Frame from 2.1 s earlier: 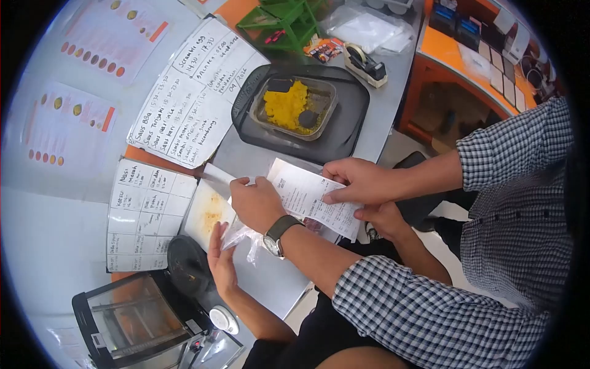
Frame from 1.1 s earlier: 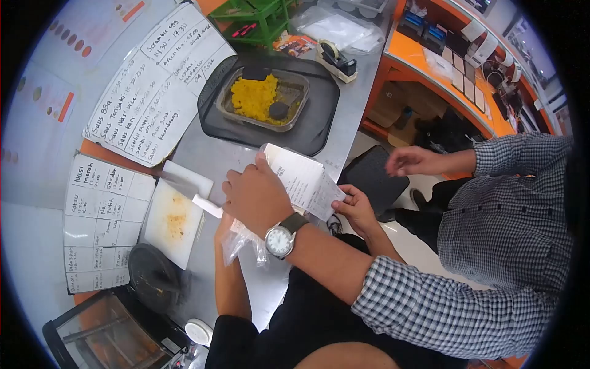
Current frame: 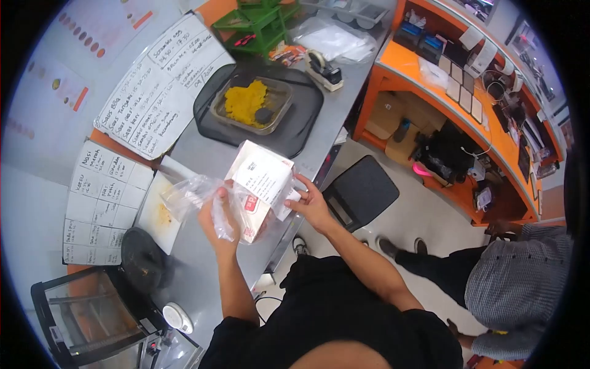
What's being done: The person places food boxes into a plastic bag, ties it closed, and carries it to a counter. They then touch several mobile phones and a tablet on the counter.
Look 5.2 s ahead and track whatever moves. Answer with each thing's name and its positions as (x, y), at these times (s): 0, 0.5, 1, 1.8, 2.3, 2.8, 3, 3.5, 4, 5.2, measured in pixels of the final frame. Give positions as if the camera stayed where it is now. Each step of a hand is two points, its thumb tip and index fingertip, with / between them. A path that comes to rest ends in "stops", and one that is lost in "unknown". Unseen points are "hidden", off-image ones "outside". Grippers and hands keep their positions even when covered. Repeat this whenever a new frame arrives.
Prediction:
plastic bag of red food boxes with receipt: (254, 192) (476, 188) (515, 124) (496, 41) (482, 5) outside outside outside outside (465, 0)
left hand: (222, 188)/(229, 185) (401, 163)/(392, 164) (472, 104)/(467, 110) (476, 30)/(470, 37) outside unknown
right hand: (286, 203)/(293, 174) (415, 204)/(422, 175) (465, 164)/(469, 148) (467, 84)/(462, 74) (468, 39)/(462, 20) outside (468, 6)/(484, 3) (470, 8)/(489, 12) (466, 6)/(489, 15) (462, 21)/(464, 20)

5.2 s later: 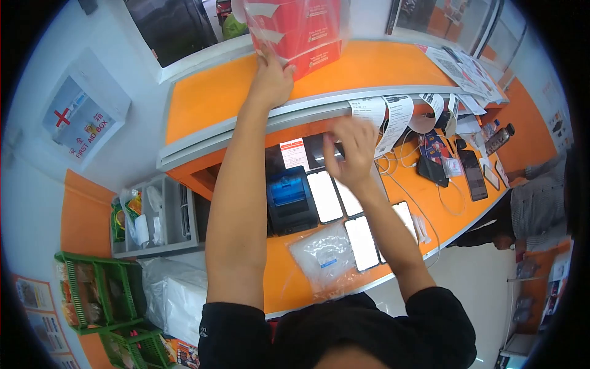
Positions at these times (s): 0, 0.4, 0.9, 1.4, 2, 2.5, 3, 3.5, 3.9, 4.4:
plastic bag of red food boxes with receipt: (297, 32) (300, 43) (302, 40) (301, 43) (300, 42) (296, 33) (275, 8) outside outside hidden
left hand: (292, 63)/(260, 41) (288, 65)/(261, 48) (288, 62)/(262, 46) (288, 63)/(264, 46) (287, 63)/(261, 47) (288, 60)/(259, 46) (284, 60)/(250, 48) (248, 96)/(241, 101) (212, 98)/(208, 105) (225, 275)/(232, 273)
right hand: (329, 133)/(332, 128) (302, 182)/(306, 176) (310, 158)/(321, 136) (298, 144)/(301, 129) (305, 166)/(318, 136) (305, 166)/(316, 136) (344, 155)/(346, 155) (306, 94)/(318, 86) (255, 99)/(275, 100) (262, 95)/(285, 95)

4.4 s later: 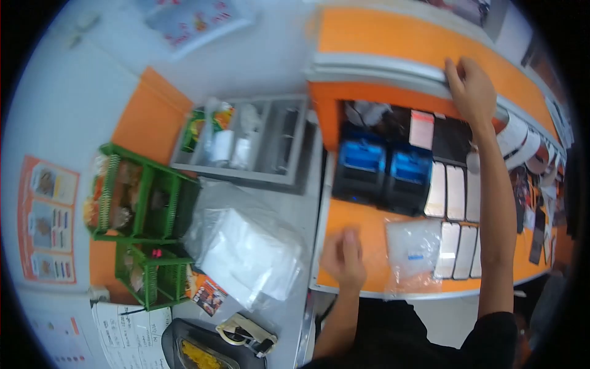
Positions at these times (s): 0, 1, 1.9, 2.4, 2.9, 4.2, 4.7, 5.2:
left hand: (348, 232)/(354, 232) (232, 256)/(218, 256) unknown
right hand: (447, 60)/(460, 73) (89, 43)/(89, 26) unknown

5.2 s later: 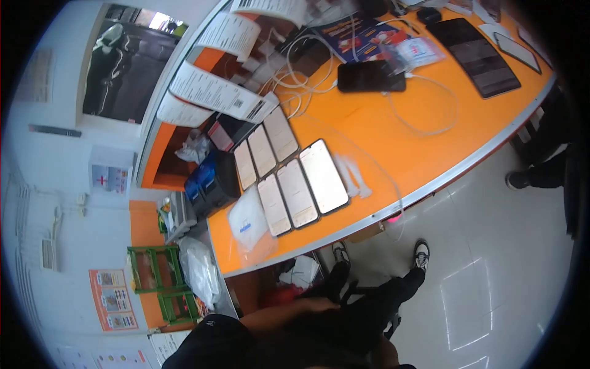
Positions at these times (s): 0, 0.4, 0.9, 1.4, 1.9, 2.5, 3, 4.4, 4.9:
left hand: (338, 307)/(337, 310) (330, 304)/(330, 306) (364, 287)/(368, 284) (127, 344)/outside (98, 286)/(85, 334) (310, 326)/(311, 305) (305, 328)/(305, 315) unknown
right hand: (375, 341)/(377, 338) (376, 310)/(378, 308) (401, 310)/(405, 306) (407, 302)/(408, 303) (412, 279)/(413, 278) (358, 330)/(359, 308) (372, 322)/(383, 303) (237, 144)/(232, 133) (242, 145)/(247, 140)

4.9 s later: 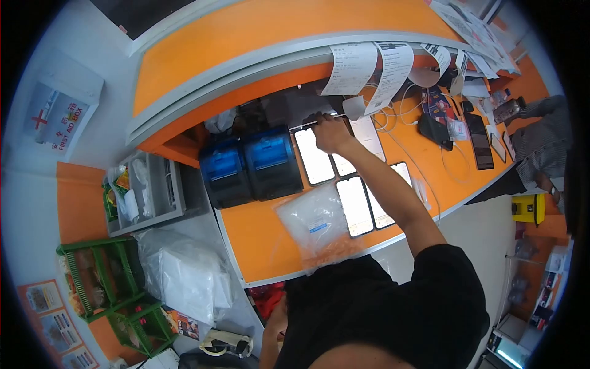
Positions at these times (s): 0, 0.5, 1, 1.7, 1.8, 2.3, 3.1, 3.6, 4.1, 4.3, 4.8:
small bundle of white cable ties: (420, 193) (420, 193) (420, 193) (420, 193) (420, 193) (420, 193) (439, 172) stops
smartphone with bright white screen: (402, 181) (402, 181) (402, 181) (402, 181) (402, 181) (402, 181) (402, 181) (401, 184) (402, 196) stops
left hand: (300, 306)/(295, 289) (293, 289)/(299, 292) (321, 311)/(319, 306) (317, 310)/(308, 309) (318, 306)/(309, 306) (325, 285)/(318, 281) (334, 288)/(321, 280) (334, 287)/(322, 282) (335, 274)/(333, 275) (305, 259)/(296, 258) (269, 246)/(258, 244)
right hand: (322, 134)/(321, 129) (382, 252)/(380, 251) (374, 282)/(377, 274) (350, 289)/(341, 282) (354, 284)/(345, 277) (365, 266)/(362, 257) (439, 183)/(442, 175) (426, 197)/(429, 184) (423, 217)/(427, 203) (414, 316)/(413, 314) (420, 308)/(418, 307)

